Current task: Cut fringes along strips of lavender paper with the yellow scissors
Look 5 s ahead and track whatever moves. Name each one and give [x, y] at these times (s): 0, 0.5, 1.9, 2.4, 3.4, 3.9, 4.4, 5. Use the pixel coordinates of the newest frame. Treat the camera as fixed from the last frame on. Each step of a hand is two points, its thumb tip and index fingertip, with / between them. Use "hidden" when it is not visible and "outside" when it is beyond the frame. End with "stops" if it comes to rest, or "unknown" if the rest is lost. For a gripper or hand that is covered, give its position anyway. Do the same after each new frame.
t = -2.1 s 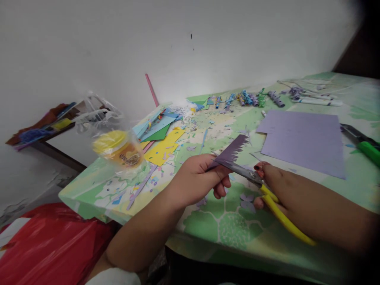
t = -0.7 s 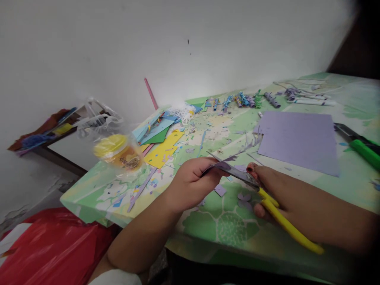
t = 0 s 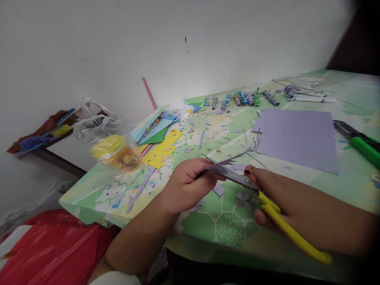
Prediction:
yellow-handled scissors: [264, 198] [263, 200] [261, 195] [257, 185] [260, 188] [260, 190] [260, 193] [260, 189]
fringed lavender paper strip: [230, 159] [231, 160] [226, 155] [217, 139] [226, 147] [222, 147] [227, 152] [223, 152]
left hand: [220, 175]/[220, 189] [219, 178]/[222, 190] [216, 173]/[219, 185] [214, 161]/[213, 170] [220, 163]/[221, 173] [218, 163]/[221, 173] [222, 170]/[219, 184] [222, 166]/[216, 178]
right hand: [248, 211]/[239, 185] [246, 210]/[240, 186] [245, 203]/[242, 182] [245, 194]/[248, 183] [243, 196]/[243, 180] [244, 201]/[242, 183] [243, 202]/[240, 181] [244, 197]/[243, 178]

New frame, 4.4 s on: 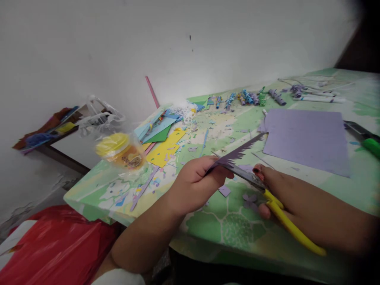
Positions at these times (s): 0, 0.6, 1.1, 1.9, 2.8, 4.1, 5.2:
fringed lavender paper strip: [237, 152] [233, 151] [233, 149] [239, 151] [233, 141] [252, 155] [235, 143]
left hand: [231, 170]/[228, 184] [232, 166]/[224, 179] [227, 164]/[219, 182] [237, 169]/[231, 184] [219, 161]/[220, 175] [224, 174]/[217, 192] [222, 163]/[213, 184]
right hand: [251, 203]/[247, 182] [252, 198]/[249, 179] [253, 198]/[249, 175] [256, 197]/[249, 183] [255, 196]/[251, 181] [258, 208]/[250, 192] [253, 197]/[250, 186]

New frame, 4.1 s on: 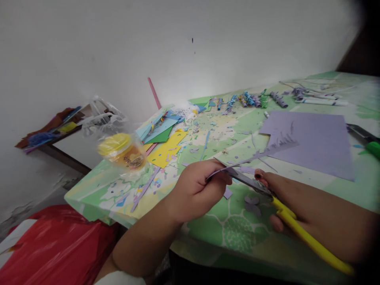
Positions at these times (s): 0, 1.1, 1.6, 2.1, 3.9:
yellow-handled scissors: [277, 203] [272, 194] [271, 195] [274, 201] [273, 196]
fringed lavender paper strip: [255, 157] [238, 145] [239, 147] [243, 150] [251, 153]
left hand: [227, 176]/[220, 195] [225, 164]/[215, 186] [225, 166]/[219, 182] [226, 170]/[220, 187] [234, 171]/[223, 194]
right hand: [260, 211]/[252, 195] [255, 200]/[252, 189] [257, 202]/[252, 191] [257, 209]/[252, 192] [253, 201]/[250, 180]

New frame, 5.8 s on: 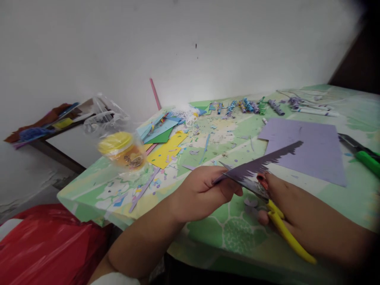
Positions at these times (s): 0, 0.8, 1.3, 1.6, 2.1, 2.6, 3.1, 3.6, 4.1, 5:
fringed lavender paper strip: [258, 165] [256, 157] [257, 156] [249, 150] [242, 147] [249, 157] [256, 158] [254, 154] [245, 149] [250, 156]
left hand: [242, 183]/[237, 202] [237, 177]/[227, 196] [243, 178]/[237, 200] [235, 171]/[232, 183] [234, 170]/[223, 188] [234, 178]/[226, 195] [237, 178]/[232, 197] [239, 178]/[233, 194] [231, 174]/[229, 187] [229, 180]/[232, 192]
right hand: [253, 208]/[250, 190] [251, 212]/[244, 183] [250, 213]/[246, 184] [252, 207]/[250, 187] [254, 206]/[251, 193] [254, 210]/[246, 185] [252, 213]/[246, 186] [251, 209]/[248, 189] [255, 202]/[252, 190] [256, 209]/[248, 188]

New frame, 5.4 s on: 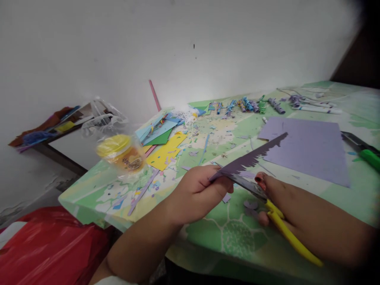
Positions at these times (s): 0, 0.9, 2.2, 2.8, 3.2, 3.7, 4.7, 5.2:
yellow-handled scissors: [270, 204] [273, 207] [273, 207] [270, 195] [266, 201] [267, 205] [283, 163] [249, 171]
fringed lavender paper strip: [251, 158] [256, 158] [257, 161] [233, 137] [244, 148] [248, 149] hidden hidden
left hand: [231, 182]/[229, 196] [230, 179]/[221, 195] [235, 187]/[224, 202] [224, 169]/[212, 182] [224, 173]/[212, 189] [227, 174]/[214, 190] [294, 80]/[258, 112] unknown
right hand: [253, 209]/[249, 190] [257, 214]/[249, 191] [255, 210]/[255, 196] [254, 203]/[255, 190] [250, 209]/[252, 201] [246, 210]/[248, 196] [260, 165]/[257, 170] [219, 175]/[221, 168]

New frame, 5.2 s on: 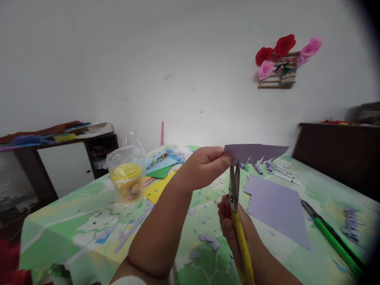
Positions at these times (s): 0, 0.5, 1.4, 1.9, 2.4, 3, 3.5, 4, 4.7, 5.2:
yellow-handled scissors: [235, 215] [227, 197] [227, 182] [229, 182] [228, 182] [226, 183] [227, 178] [221, 188] stops
fringed lavender paper strip: [255, 153] [246, 145] [234, 130] [241, 130] [240, 129] [241, 131] [238, 129] [240, 137] [245, 141] [243, 140]
left hand: [235, 155]/[217, 170] [227, 149]/[214, 164] [213, 141]/[203, 157] [218, 139]/[212, 155] [217, 139]/[209, 156] [217, 140]/[205, 160] [215, 144]/[208, 158] [217, 146]/[209, 159] [220, 150]/[210, 162] [220, 149]/[208, 161]
right hand: [215, 215]/[215, 211] [209, 196]/[212, 194] [211, 185]/[212, 183] [213, 185]/[218, 178] [215, 184]/[220, 181] [213, 187]/[220, 183] [213, 179]/[217, 183] [212, 191]/[205, 190] [211, 189]/[209, 193] [208, 190]/[208, 191]

